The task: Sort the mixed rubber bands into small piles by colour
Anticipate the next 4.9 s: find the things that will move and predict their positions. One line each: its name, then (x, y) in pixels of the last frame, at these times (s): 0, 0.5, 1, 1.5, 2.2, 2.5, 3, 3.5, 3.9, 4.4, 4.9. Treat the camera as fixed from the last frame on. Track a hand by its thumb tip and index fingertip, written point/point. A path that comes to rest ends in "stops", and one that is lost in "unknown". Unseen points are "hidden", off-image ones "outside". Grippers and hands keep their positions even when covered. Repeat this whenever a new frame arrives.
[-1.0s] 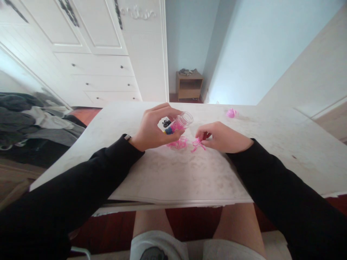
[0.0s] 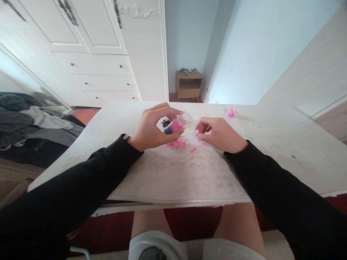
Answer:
small clear jar: (178, 123) (178, 124) (178, 123) (178, 124) (179, 125) (178, 124) (176, 126) (178, 131) (178, 129) (175, 113) (173, 117)
bunch of pink rubber bands: (200, 139) (195, 138) (194, 141) (201, 143) (192, 150) (193, 152) (197, 131) (189, 130) (188, 129) hidden hidden
left hand: (180, 129)/(184, 120) (180, 128)/(185, 121) (180, 129)/(183, 120) (180, 129)/(184, 120) (180, 129)/(183, 120) (179, 128)/(183, 119) (181, 130)/(184, 118) (183, 137)/(190, 126) (183, 134)/(188, 122) (178, 118)/(177, 108) (176, 121)/(180, 111)
right hand: (202, 136)/(197, 133) (198, 138)/(196, 136) (196, 140)/(191, 138) (204, 145)/(202, 142) (194, 151)/(193, 154) (201, 150)/(197, 153) (200, 134)/(202, 134) (192, 130)/(197, 134) (199, 122)/(196, 125) (183, 150)/(178, 138) (187, 138)/(185, 141)

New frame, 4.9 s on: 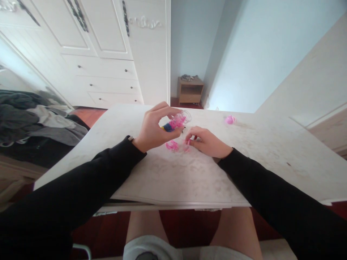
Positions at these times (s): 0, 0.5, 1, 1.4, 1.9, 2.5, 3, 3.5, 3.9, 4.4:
small clear jar: (177, 122) (179, 129) (179, 134) (179, 135) (179, 135) (180, 135) (180, 135) (180, 135) (180, 137) (180, 134)
bunch of pink rubber bands: (188, 144) (195, 132) (190, 134) (189, 134) (190, 135) (191, 136) (190, 135) (191, 135) (182, 137) hidden
left hand: (179, 126)/(183, 117) (179, 133)/(187, 124) (180, 138)/(190, 131) (181, 138)/(191, 130) (181, 139)/(191, 130) (182, 139)/(191, 129) (183, 139)/(192, 129) (184, 138)/(192, 128) (185, 142)/(193, 133) (185, 137)/(193, 127)
right hand: (188, 142)/(187, 145) (192, 131)/(195, 132) (188, 133)/(192, 136) (190, 134)/(191, 136) (195, 135)/(193, 137) (199, 137)/(196, 138) (194, 133)/(197, 135) (196, 132)/(195, 137) (192, 140)/(184, 145) (201, 131)/(191, 133)

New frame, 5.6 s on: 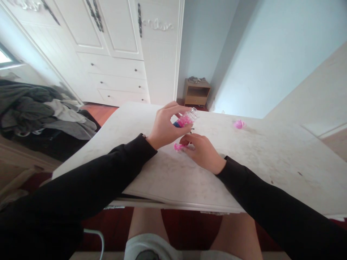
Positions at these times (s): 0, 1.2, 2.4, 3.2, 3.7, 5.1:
small clear jar: (186, 119) (189, 132) (190, 126) (188, 116) (187, 117) (186, 128)
bunch of pink rubber bands: (178, 147) (196, 132) hidden hidden hidden hidden
bunch of pink rubber bands: hidden hidden (182, 149) (179, 148) (176, 150) (205, 126)
left hand: (188, 123)/(194, 112) (192, 137)/(201, 128) (194, 131)/(197, 121) (190, 118)/(190, 108) (190, 119)/(190, 109) (191, 132)/(196, 123)
right hand: (184, 147)/(182, 147) (201, 130)/(203, 132) (203, 136)/(203, 121) (184, 147)/(183, 150) (179, 148)/(176, 151) (204, 126)/(207, 128)

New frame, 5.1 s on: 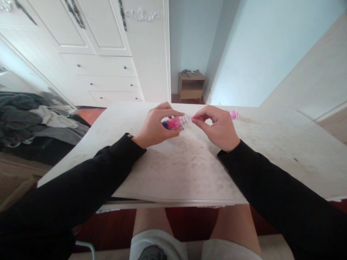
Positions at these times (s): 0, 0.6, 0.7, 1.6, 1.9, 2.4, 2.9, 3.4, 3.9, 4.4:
small clear jar: (175, 123) (176, 127) (176, 127) (176, 126) (167, 113) (158, 109) (159, 110) (162, 115) (165, 117) (165, 118)
bunch of pink rubber bands: (190, 120) (185, 126) (184, 127) (182, 127) hidden hidden hidden hidden hidden hidden
bunch of black rubber bands: hidden hidden hidden hidden (178, 123) (175, 124) (175, 121) (178, 114) (175, 119) (174, 118)
left hand: (180, 128)/(184, 117) (182, 131)/(188, 121) (182, 131)/(187, 121) (184, 128)/(185, 119) (173, 110)/(169, 102) (161, 102)/(157, 95) (163, 114)/(167, 105) (166, 118)/(170, 111) (169, 122)/(174, 114) (170, 124)/(176, 115)
right hand: (192, 119)/(196, 121) (191, 125)/(189, 126) (193, 125)/(189, 126) (185, 133)/(181, 113) (191, 125)/(191, 112) (176, 129)/(174, 122) (179, 119)/(177, 120) (182, 115)/(181, 114) (177, 120)/(178, 119) (177, 119)/(174, 121)

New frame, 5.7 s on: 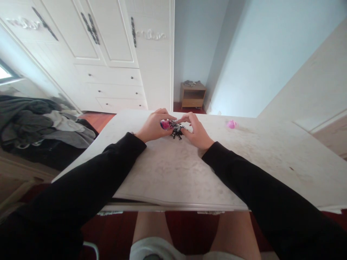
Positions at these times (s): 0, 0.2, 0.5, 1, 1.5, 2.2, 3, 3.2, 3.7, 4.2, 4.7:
bunch of black rubber bands: hidden hidden hidden (180, 132) (180, 132) (181, 130) (178, 126) (177, 125) (177, 126) (173, 125) (174, 123)
right hand: (183, 130)/(180, 123) (185, 129)/(183, 122) (180, 133)/(177, 123) (174, 141)/(172, 123) (187, 128)/(183, 121) (182, 129)/(180, 129) (181, 127)/(181, 127) (181, 126)/(179, 127) (181, 126)/(182, 123) (184, 133)/(178, 123) (183, 130)/(179, 117)

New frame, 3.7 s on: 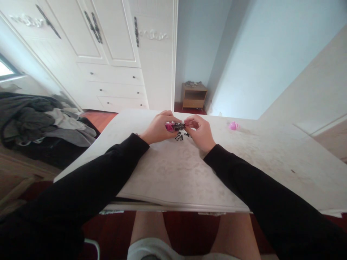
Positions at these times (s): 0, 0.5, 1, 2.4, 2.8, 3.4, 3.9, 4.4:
small clear jar: (173, 126) (172, 125) (172, 124) (169, 114) (170, 115) (167, 119) (170, 124) (171, 122)
bunch of black rubber bands: (180, 136) (180, 136) (180, 136) (176, 133) (174, 133) (182, 121) (178, 124) (178, 120)
left hand: (178, 131)/(183, 124) (177, 130)/(182, 123) (178, 128)/(181, 121) (172, 119)/(172, 110) (172, 118)/(172, 110) (171, 124)/(173, 117) (174, 129)/(180, 122) (176, 126)/(179, 118)
right hand: (184, 126)/(185, 123) (187, 133)/(181, 123) (186, 130)/(182, 117) (181, 142)/(175, 127) (176, 135)/(171, 133) (185, 123)/(184, 122) (181, 124)/(183, 124) (188, 126)/(184, 119)

